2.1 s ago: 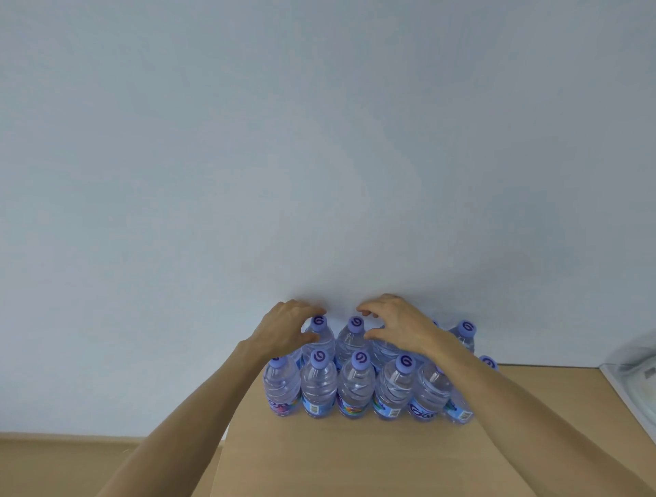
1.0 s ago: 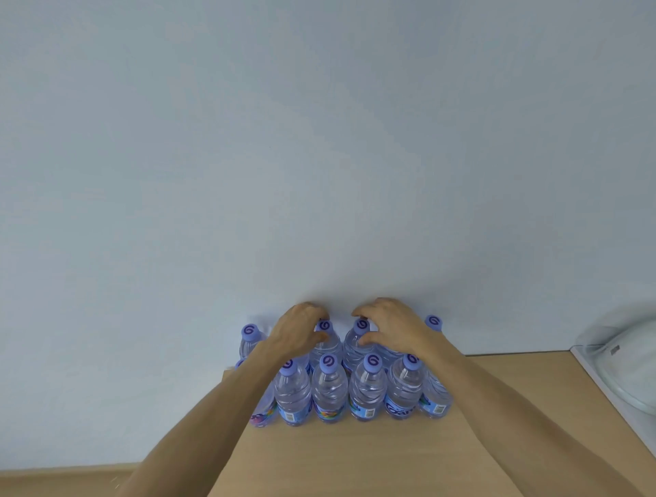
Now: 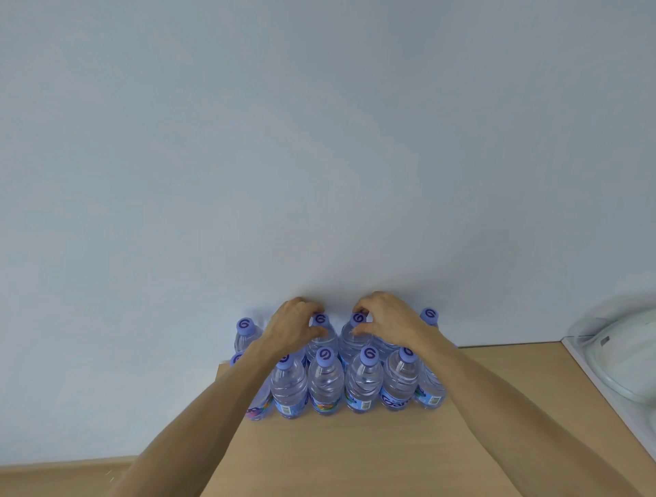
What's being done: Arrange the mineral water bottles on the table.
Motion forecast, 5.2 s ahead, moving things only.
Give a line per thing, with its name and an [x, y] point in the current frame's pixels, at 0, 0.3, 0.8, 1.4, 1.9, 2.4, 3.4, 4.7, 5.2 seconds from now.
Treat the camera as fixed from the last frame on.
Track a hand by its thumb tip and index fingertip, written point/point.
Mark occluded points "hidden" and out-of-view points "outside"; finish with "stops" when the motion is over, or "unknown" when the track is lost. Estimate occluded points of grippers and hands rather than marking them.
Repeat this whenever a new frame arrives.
water bottle with purple cap: [257, 402] [257, 402] [257, 402] [257, 402] [257, 402] [257, 402] [257, 402] [257, 402] [244, 398]
water bottle with purple cap: [385, 347] [385, 347] [385, 347] [407, 334] [406, 335] [402, 335] [390, 331] stops
water bottle with purple cap: [428, 320] [428, 320] [428, 326] [427, 333] stops
left hand: [327, 329]/[319, 313] [326, 329]/[318, 316] [345, 329]/[333, 305] [400, 325]/[387, 305] [403, 324]/[388, 312] [401, 324]/[391, 310] [351, 303]/[351, 298] [248, 376]/[242, 356] [249, 372]/[241, 357]
right hand: [352, 328]/[355, 310] [350, 328]/[358, 311] [376, 325]/[377, 303] [429, 322]/[416, 303] [426, 323]/[425, 310] [423, 325]/[425, 312] [387, 317]/[388, 298] [276, 375]/[275, 349] [274, 372]/[278, 352]

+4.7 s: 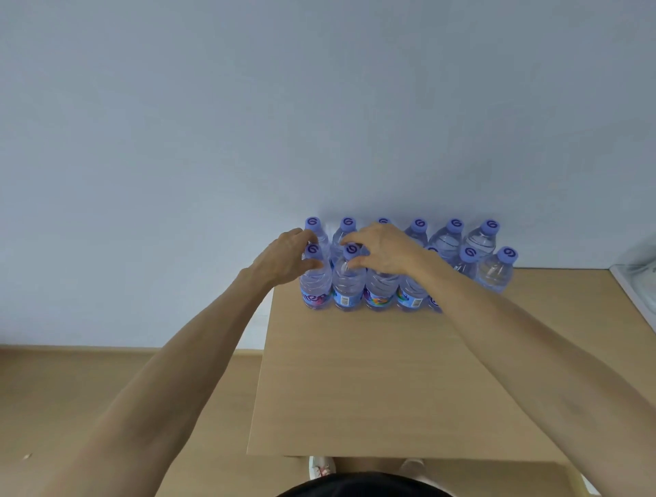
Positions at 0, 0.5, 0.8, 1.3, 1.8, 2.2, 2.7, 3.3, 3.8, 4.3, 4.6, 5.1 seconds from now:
water bottle with purple cap: [316, 280] [317, 280] [318, 279] [319, 279] [320, 278] [319, 278] [320, 279] [345, 279] stops
water bottle with purple cap: [348, 280] [350, 280] [352, 280] [352, 278] [353, 279] [354, 279] [355, 279] [374, 279] stops
left hand: [319, 263]/[313, 247] [320, 260]/[312, 247] [317, 261]/[312, 248] [315, 259]/[313, 246] [313, 261]/[313, 246] [316, 260]/[312, 247] [314, 259]/[312, 246] [362, 253]/[357, 230] [394, 255]/[387, 241] stops
right hand: [346, 262]/[343, 243] [345, 259]/[346, 244] [342, 260]/[360, 246] [341, 259]/[348, 243] [342, 263]/[350, 246] [344, 261]/[348, 245] [351, 259]/[344, 245] [391, 234]/[399, 234] [420, 263]/[424, 247] [422, 262]/[427, 248] [422, 262]/[426, 249] [426, 263]/[421, 248]

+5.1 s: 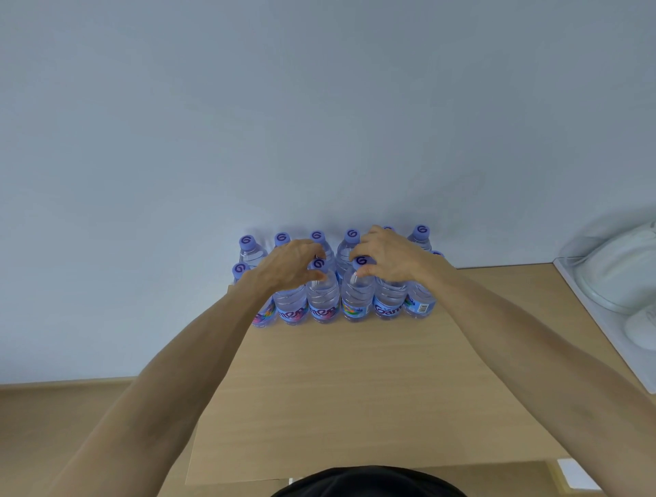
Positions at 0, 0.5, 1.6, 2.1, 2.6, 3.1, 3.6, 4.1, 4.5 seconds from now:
water bottle with purple cap: [419, 299] [419, 299] [419, 299] [419, 299] [448, 285] [452, 286] [451, 286] [447, 286] [446, 287]
left hand: [324, 272]/[320, 256] [324, 273]/[319, 257] [362, 272]/[352, 249] [362, 270]/[352, 255] [406, 270]/[403, 252] [398, 269]/[404, 254] [405, 270]/[388, 258] stops
right hand: [354, 274]/[352, 259] [356, 271]/[351, 257] [382, 270]/[383, 252] [387, 274]/[397, 257] [422, 265]/[431, 253] [425, 265]/[442, 261] [430, 269]/[446, 261] [440, 265]/[429, 253] [428, 267]/[443, 261]

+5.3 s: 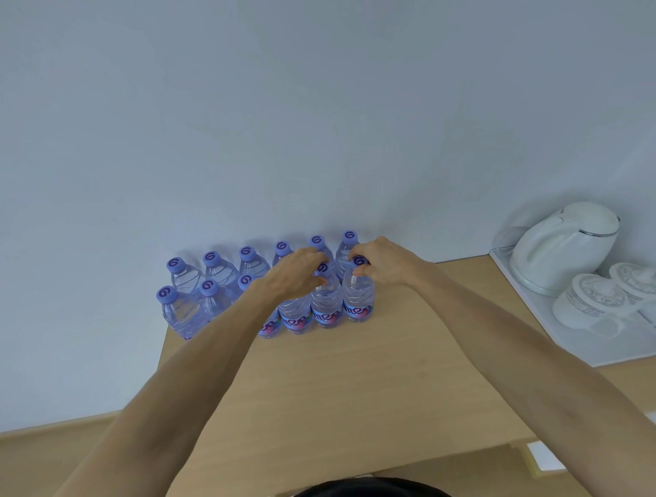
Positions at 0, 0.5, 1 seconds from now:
left hand: [325, 276]/[322, 265] [323, 276]/[321, 265] [306, 275]/[307, 252]

